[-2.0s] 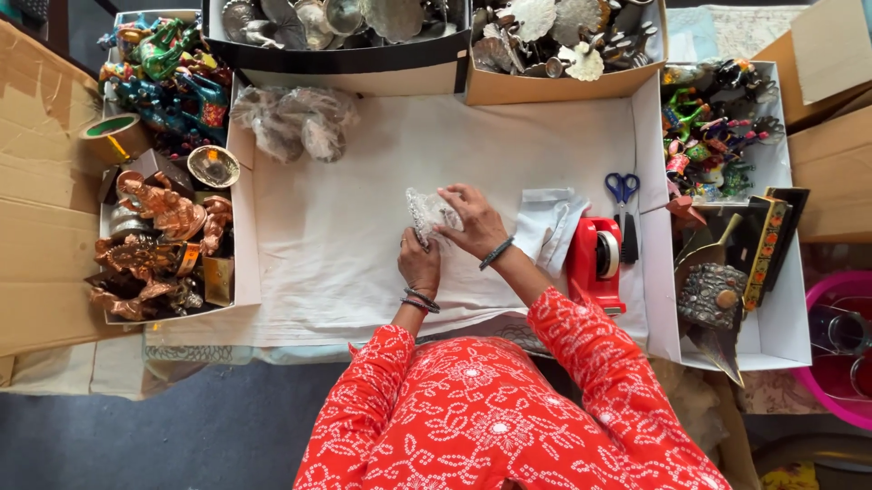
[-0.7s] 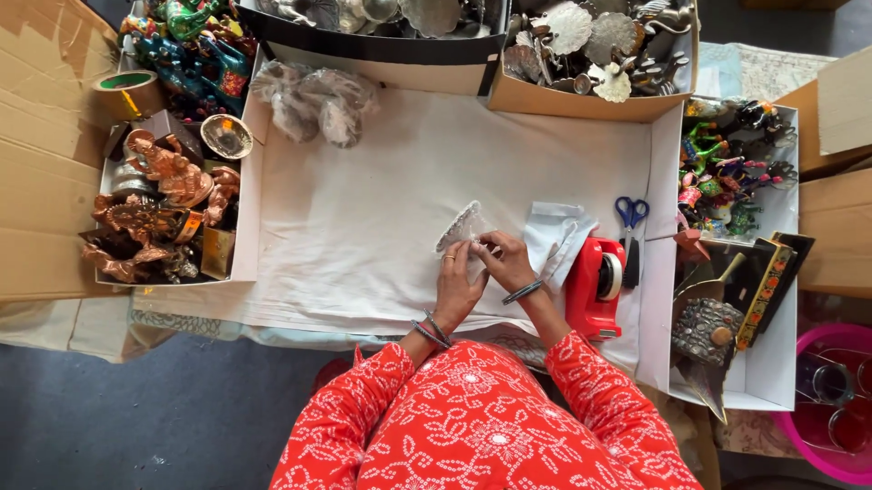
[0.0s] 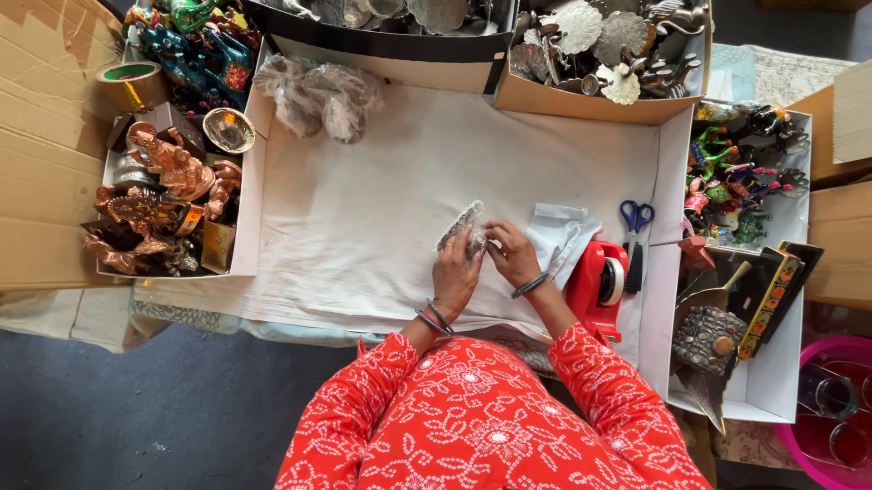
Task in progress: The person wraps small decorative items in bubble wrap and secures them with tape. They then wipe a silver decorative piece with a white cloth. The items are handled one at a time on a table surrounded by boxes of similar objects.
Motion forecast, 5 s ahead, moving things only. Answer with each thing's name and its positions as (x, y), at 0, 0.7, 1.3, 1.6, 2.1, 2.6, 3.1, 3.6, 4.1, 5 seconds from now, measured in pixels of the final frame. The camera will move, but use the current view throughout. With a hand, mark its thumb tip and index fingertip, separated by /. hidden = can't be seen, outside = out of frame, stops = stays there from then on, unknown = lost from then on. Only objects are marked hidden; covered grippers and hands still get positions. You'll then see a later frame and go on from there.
left hand: (481, 253)/(471, 227) (479, 250)/(471, 240) (479, 251)/(470, 240) (479, 251)/(470, 239) (478, 250)/(470, 234) (475, 247)/(467, 237) (477, 242)/(469, 228) (460, 221)/(447, 196) (451, 217)/(461, 204) (440, 220)/(437, 212)
right hand: (488, 243)/(488, 236) (484, 244)/(482, 233) (490, 237)/(500, 227) (482, 241)/(478, 233) (486, 253)/(477, 233) (483, 226)/(485, 215) (473, 233)/(466, 222) (464, 221)/(465, 217) (467, 222)/(471, 215) (486, 231)/(497, 247)

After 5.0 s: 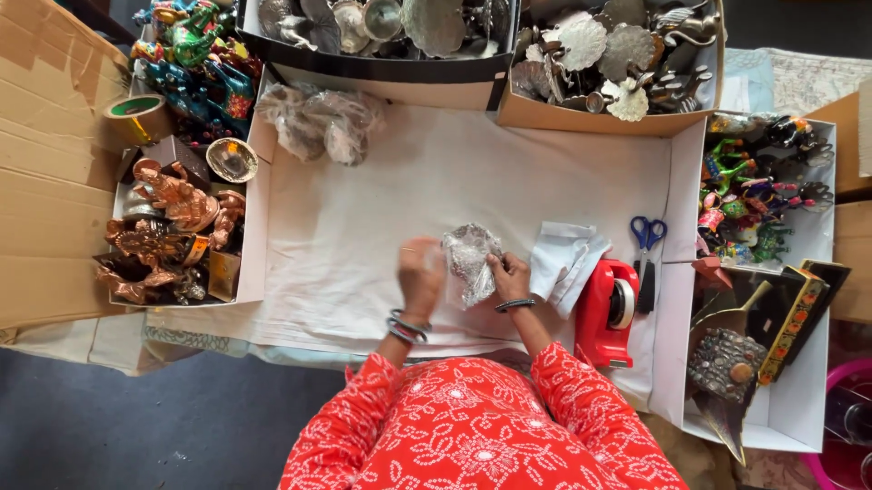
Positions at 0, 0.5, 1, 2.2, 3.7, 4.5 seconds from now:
silver ornament in clear bubble wrap: (470, 260) (465, 250) (463, 247) (467, 246) (477, 246) (465, 242)
left hand: (439, 250)/(436, 242) (479, 271)/(475, 265) (479, 279)/(481, 257) (492, 270)/(479, 256) (501, 268)/(491, 252) (494, 270)/(484, 251)
right hand: (489, 254)/(501, 270) (484, 255)/(497, 265) (480, 250)/(491, 261) (524, 284)/(521, 277) (624, 371)/(626, 374) (485, 240)/(493, 236)

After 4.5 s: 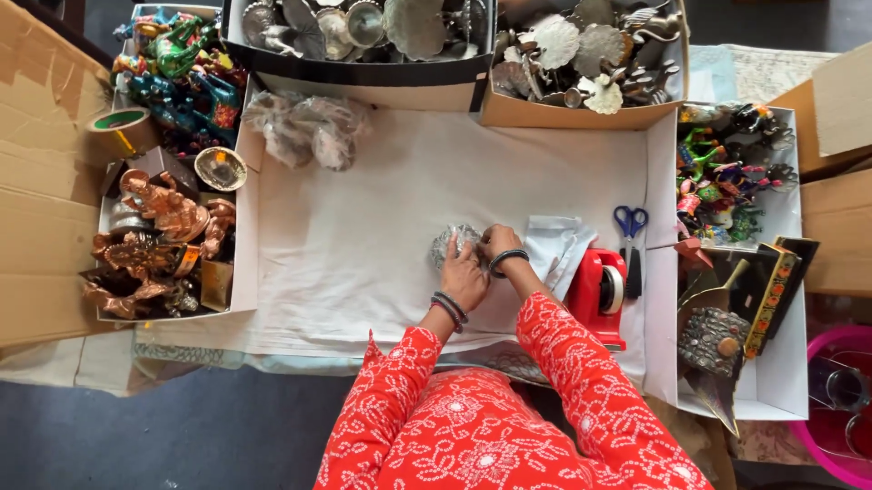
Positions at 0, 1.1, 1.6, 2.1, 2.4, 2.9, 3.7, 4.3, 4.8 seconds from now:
silver ornament in clear bubble wrap: (456, 246) (470, 257) (469, 260) (469, 262) (471, 265) (459, 266) (458, 272) stops
left hand: (488, 271)/(477, 254) (475, 262)/(479, 245) (456, 258)/(443, 245) (442, 255)/(441, 247) (441, 259)/(439, 252) (447, 266)/(438, 257) (438, 251)/(436, 240) (440, 238)/(441, 238) (449, 236)/(445, 240)
right hand: (476, 244)/(484, 240) (634, 324)/(633, 323) (621, 335)/(624, 334) (621, 372)/(619, 369) (640, 373)/(641, 372) (544, 315)/(552, 315) (453, 248)/(467, 248) (451, 249)/(456, 242) (466, 231)/(458, 221)

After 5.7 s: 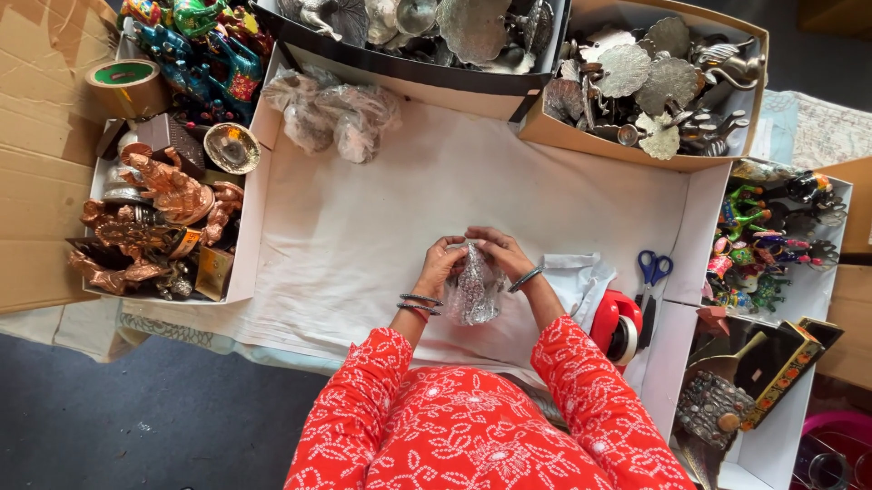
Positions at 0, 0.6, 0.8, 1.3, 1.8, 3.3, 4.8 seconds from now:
left hand: (464, 246)/(463, 240) (464, 250)/(473, 249) (465, 249)/(473, 250) (464, 246)/(472, 247) (464, 244)/(468, 243) (460, 249)/(464, 248) (457, 287)/(452, 274)
right hand: (479, 245)/(469, 237) (486, 244)/(488, 238) (483, 260)/(481, 252) (476, 243)/(480, 245) (472, 234)/(474, 236) (466, 258)/(468, 244) (480, 275)/(480, 255)

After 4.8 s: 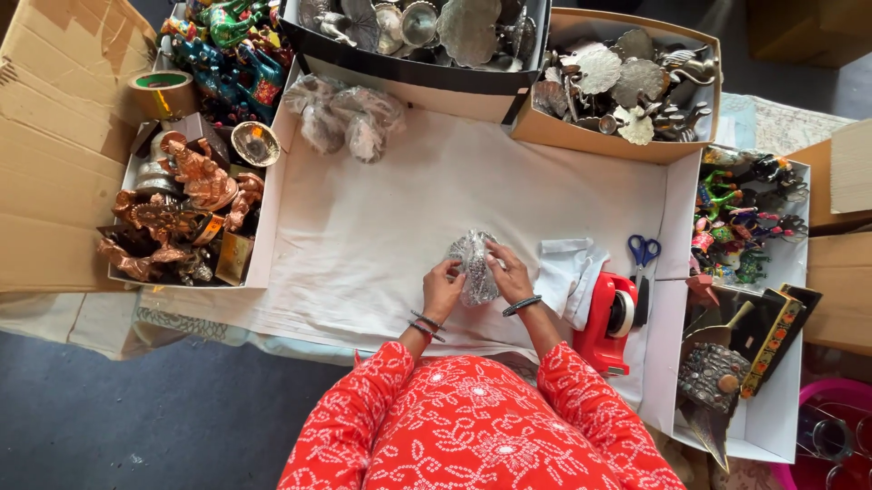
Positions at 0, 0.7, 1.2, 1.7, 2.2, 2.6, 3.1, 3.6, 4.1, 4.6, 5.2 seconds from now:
left hand: (465, 273)/(460, 261) (467, 257)/(462, 250) (465, 251)/(466, 248) (465, 248)/(465, 243) (477, 247)/(479, 245) (479, 247)/(476, 247) (481, 243)/(474, 235) (485, 243)/(478, 236) (486, 248)/(477, 242) stops
right hand: (487, 255)/(486, 240) (477, 250)/(473, 248) (478, 250)/(476, 245) (472, 249)/(473, 245) (481, 248)/(478, 235) (542, 273)/(545, 264) (626, 351)/(628, 348) (634, 361)/(634, 366) (665, 435)/(678, 439) (492, 255)/(499, 259) (494, 252)/(507, 261)

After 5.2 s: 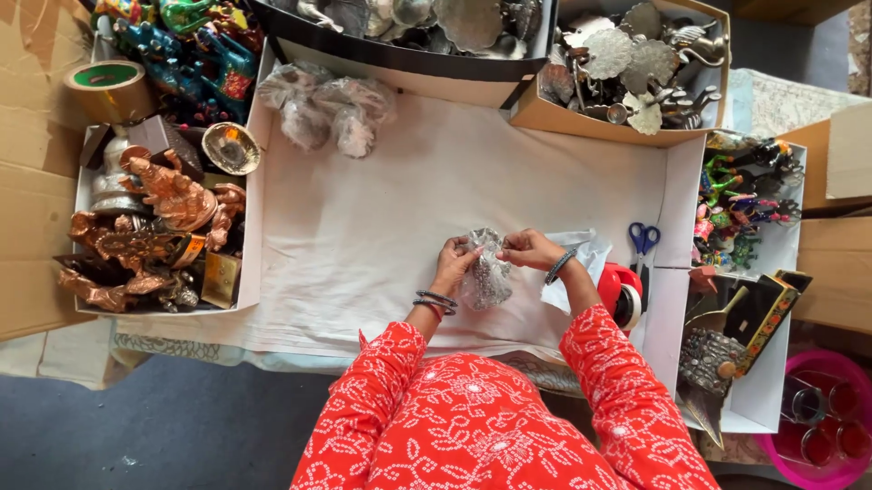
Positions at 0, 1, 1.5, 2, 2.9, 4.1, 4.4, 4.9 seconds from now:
right hand: (496, 255)/(509, 262) (470, 232)/(483, 229) (470, 232)/(488, 231) (469, 232)/(487, 231) (470, 232)/(458, 227) (468, 217)/(473, 225) (460, 233)/(456, 233) (483, 209)/(486, 216)

